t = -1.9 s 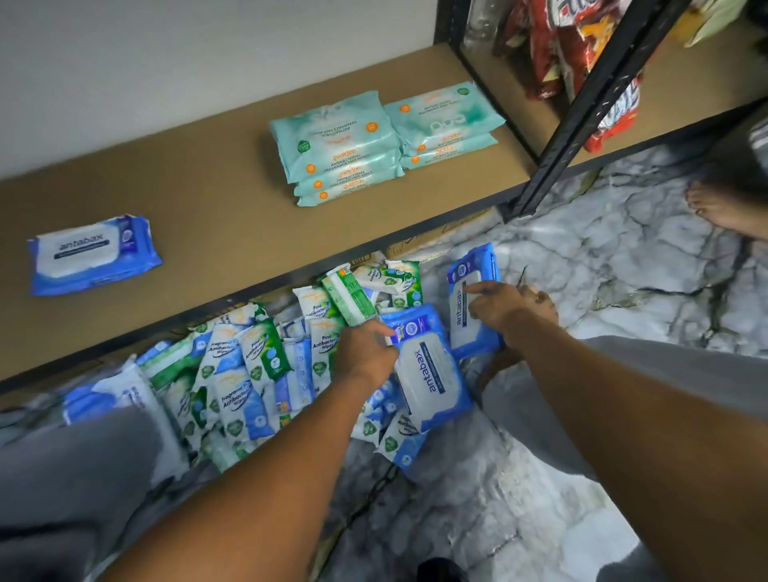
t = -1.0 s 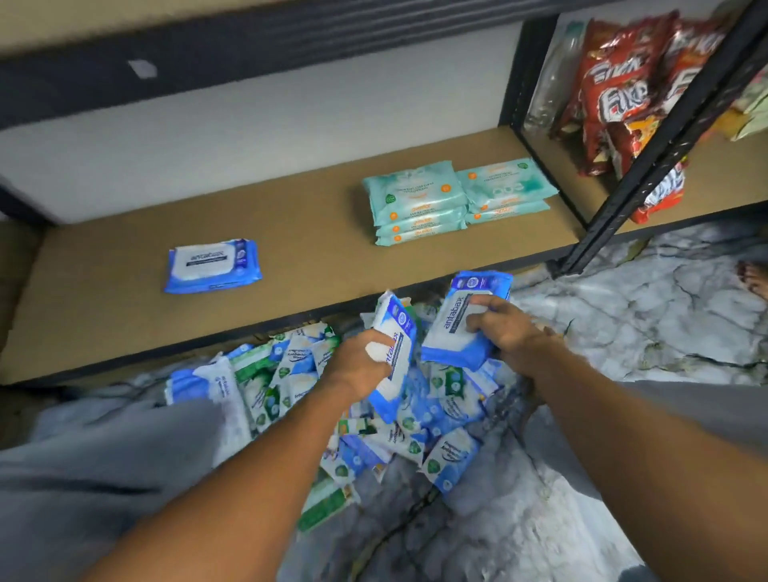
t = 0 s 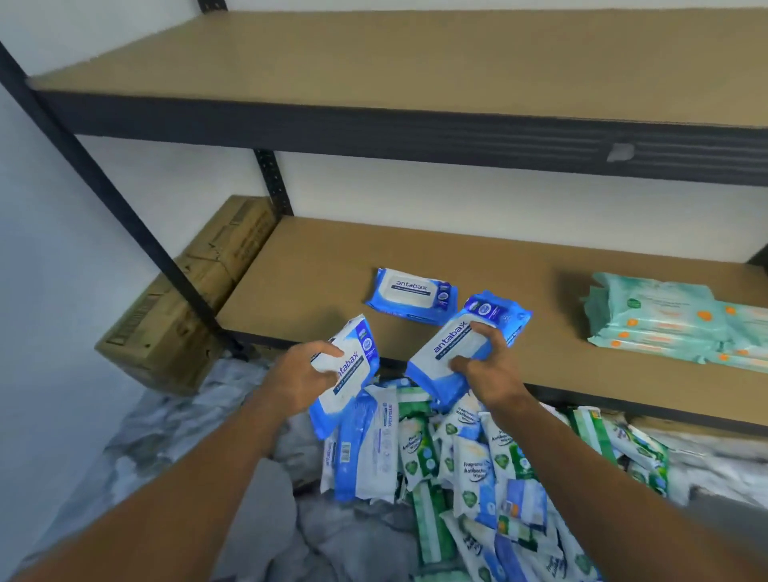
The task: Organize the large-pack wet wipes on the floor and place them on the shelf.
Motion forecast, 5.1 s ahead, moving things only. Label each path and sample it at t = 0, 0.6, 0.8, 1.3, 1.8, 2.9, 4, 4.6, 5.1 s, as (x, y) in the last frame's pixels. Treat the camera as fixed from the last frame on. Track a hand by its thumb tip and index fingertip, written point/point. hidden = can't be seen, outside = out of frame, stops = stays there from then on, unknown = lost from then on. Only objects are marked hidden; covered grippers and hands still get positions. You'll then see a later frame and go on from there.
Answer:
blue Antabax wipes pack: (344, 376) (323, 304) (323, 298) (309, 301) (316, 298) (332, 281) stops
blue Antabax wipes pack: (468, 348) (418, 293) (417, 299) (409, 310) (411, 311) (410, 287) stops
blue Antabax wipes pack: (329, 458) (329, 458) (329, 458) (329, 458) (329, 458) (329, 458) (329, 458) (334, 428) (341, 443)
blue Antabax wipes pack: (366, 444) (366, 444) (366, 444) (366, 444) (366, 444) (366, 444) (366, 444) (368, 439) (392, 452)
left hand: (335, 376)/(343, 359) (300, 311)/(311, 302) (301, 309)/(309, 293) (318, 329)/(304, 307) (295, 320)/(293, 299) (325, 301)/(314, 282) (339, 437)/(338, 420) (334, 438)/(321, 424) (336, 455)/(319, 439)
right hand: (453, 364)/(468, 331) (404, 301)/(427, 281) (399, 301)/(426, 288) (420, 310)/(435, 289) (438, 309)/(446, 284) (425, 295)/(439, 278) (436, 445)/(441, 428) (380, 448)/(396, 424) (399, 446)/(424, 417)

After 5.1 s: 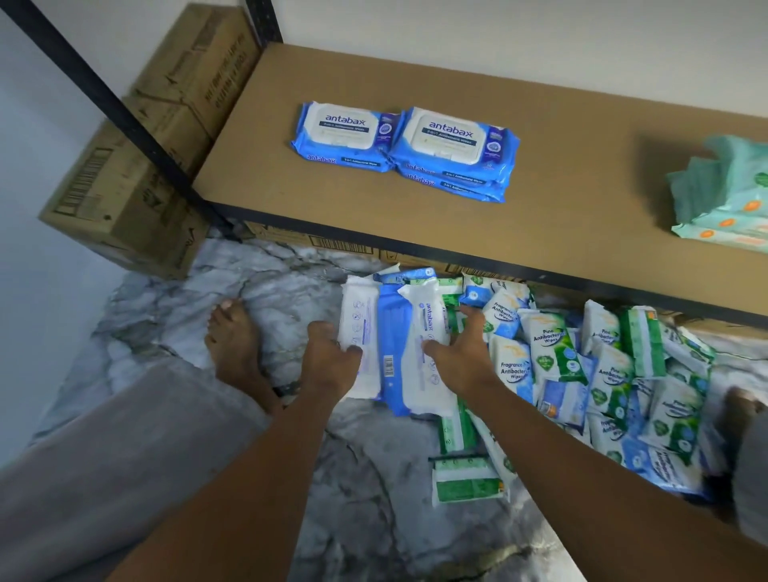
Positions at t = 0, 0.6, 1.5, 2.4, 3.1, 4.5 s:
blue Antabax wipes pack: (359, 337) (387, 365) (345, 368) (351, 361) (379, 284) (326, 193)
blue Antabax wipes pack: (416, 348) (461, 345) (403, 356) (414, 359) (537, 302) (457, 180)
left hand: (354, 349)/(333, 332) (393, 380)/(385, 355) (345, 352)/(329, 334) (342, 345)/(332, 331) (371, 257)/(377, 197) (305, 157)/(302, 116)
right hand: (428, 343)/(456, 312) (475, 334)/(485, 319) (414, 328)/(408, 320) (427, 341)/(453, 326) (538, 285)/(555, 253) (478, 164)/(487, 143)

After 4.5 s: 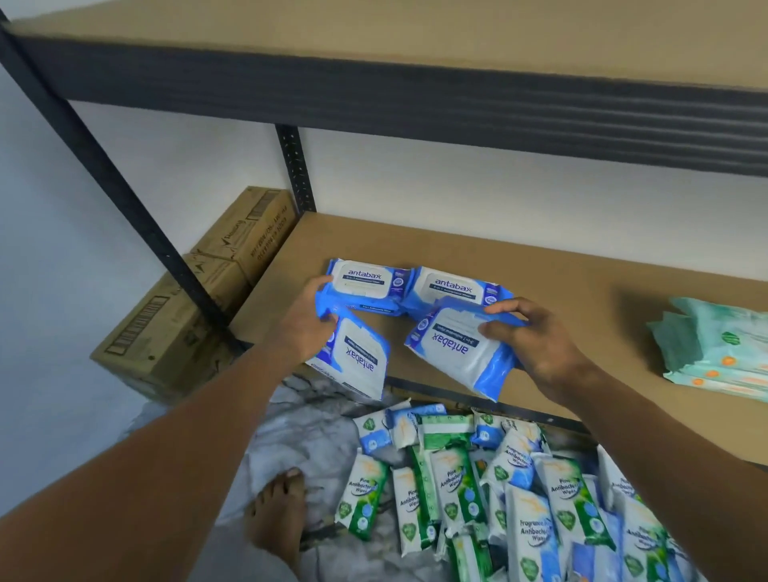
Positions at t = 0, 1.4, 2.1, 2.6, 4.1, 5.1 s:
blue Antabax wipes pack: (457, 292) (457, 292) (457, 292) (457, 292) (457, 292) (468, 321)
blue Antabax wipes pack: (350, 349) (356, 279) stops
blue Antabax wipes pack: (464, 346) (450, 288) (459, 288) (479, 303) (475, 293) (472, 292)
left hand: (334, 316)/(334, 284) (365, 301)/(371, 274) (371, 304)/(377, 269) (444, 419)/(434, 387) (456, 320)/(449, 284) (446, 327)/(418, 279)
right hand: (480, 328)/(486, 312) (464, 315)/(464, 281) (465, 317)/(468, 278) (574, 458)/(569, 424) (499, 344)/(503, 308) (481, 332)/(506, 301)

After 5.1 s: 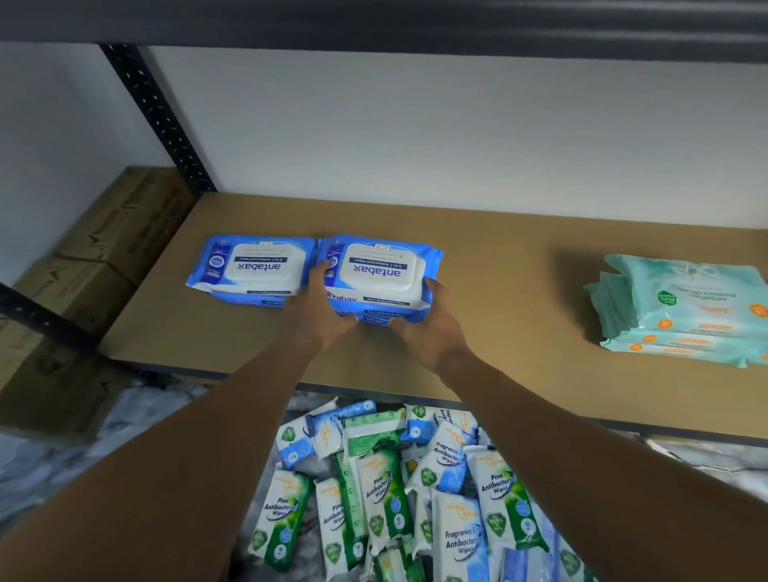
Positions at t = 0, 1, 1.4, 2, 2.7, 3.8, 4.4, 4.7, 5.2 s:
blue Antabax wipes pack: (377, 308) (397, 313) (385, 326) (394, 307) (395, 298) stops
blue Antabax wipes pack: (377, 319) (397, 331) (387, 340) (394, 317) (397, 311) stops
blue Antabax wipes pack: (379, 274) (402, 273) (396, 273) (378, 272) (390, 265) (381, 254) (386, 256) (377, 256) (377, 260)
left hand: (359, 316)/(323, 263) (349, 268)/(328, 255) (366, 275)/(364, 285) (365, 278)/(332, 290) (360, 262)/(337, 269) (375, 256)/(366, 273) (383, 261)/(333, 254) (376, 266)/(325, 265) (213, 260)/(200, 262)
right hand: (393, 320)/(424, 279) (412, 277)/(443, 291) (406, 277)/(417, 281) (426, 247)/(461, 261) (422, 264)/(442, 275) (422, 255)/(451, 239) (420, 271)/(431, 261) (416, 266)/(423, 254) (291, 273)/(293, 279)

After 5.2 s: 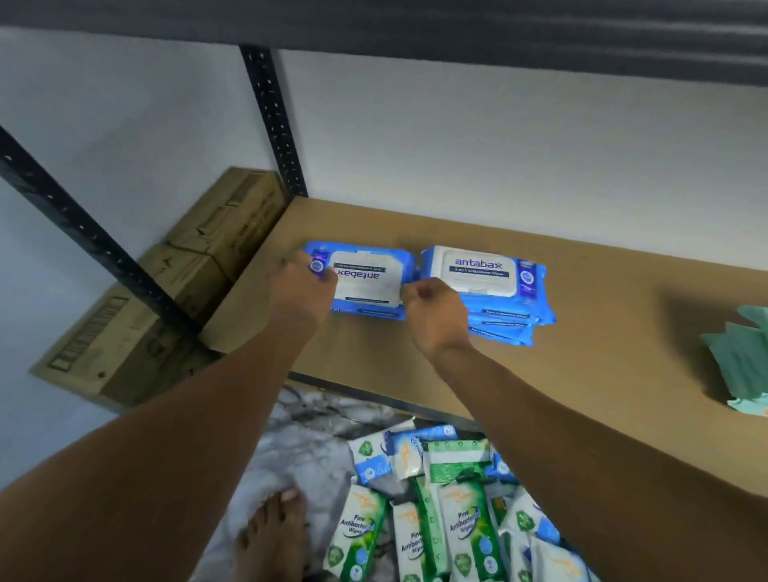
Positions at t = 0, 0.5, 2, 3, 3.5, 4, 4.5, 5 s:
blue Antabax wipes pack: (359, 276) (362, 277) (358, 279) (372, 267) (372, 265) (358, 264) stops
left hand: (326, 266)/(309, 266) (333, 275)/(307, 263) (343, 291)/(316, 262) (332, 286)/(336, 264) (359, 282)/(360, 253) (618, 363)/(595, 302) outside outside
right hand: (406, 288)/(403, 294) (350, 292)/(383, 283) (345, 319)/(379, 272) (435, 299)/(462, 267) (474, 315)/(499, 276) outside outside outside

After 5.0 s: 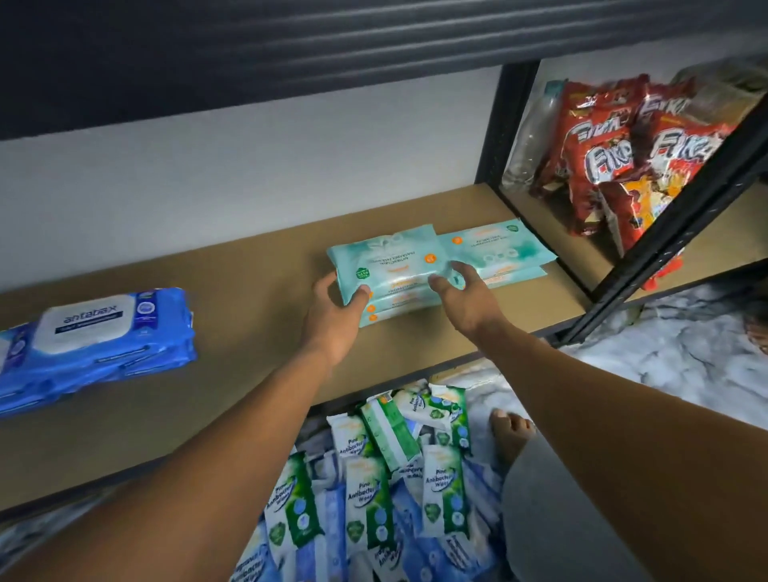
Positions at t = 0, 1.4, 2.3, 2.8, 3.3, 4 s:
stack of mint-green wipes packs: (390, 272) (366, 277) (363, 284) (368, 284) (374, 276) (374, 279)
left hand: (366, 284)/(336, 272) (377, 275)/(362, 301) (338, 295)/(293, 311) (344, 295)/(328, 292) (336, 273)/(324, 275) (332, 284)/(328, 281)
right hand: (432, 273)/(447, 266) (423, 248)/(438, 255) (347, 303)/(369, 307) (403, 250)/(434, 255) (412, 259)/(436, 265) (411, 260)/(418, 268)

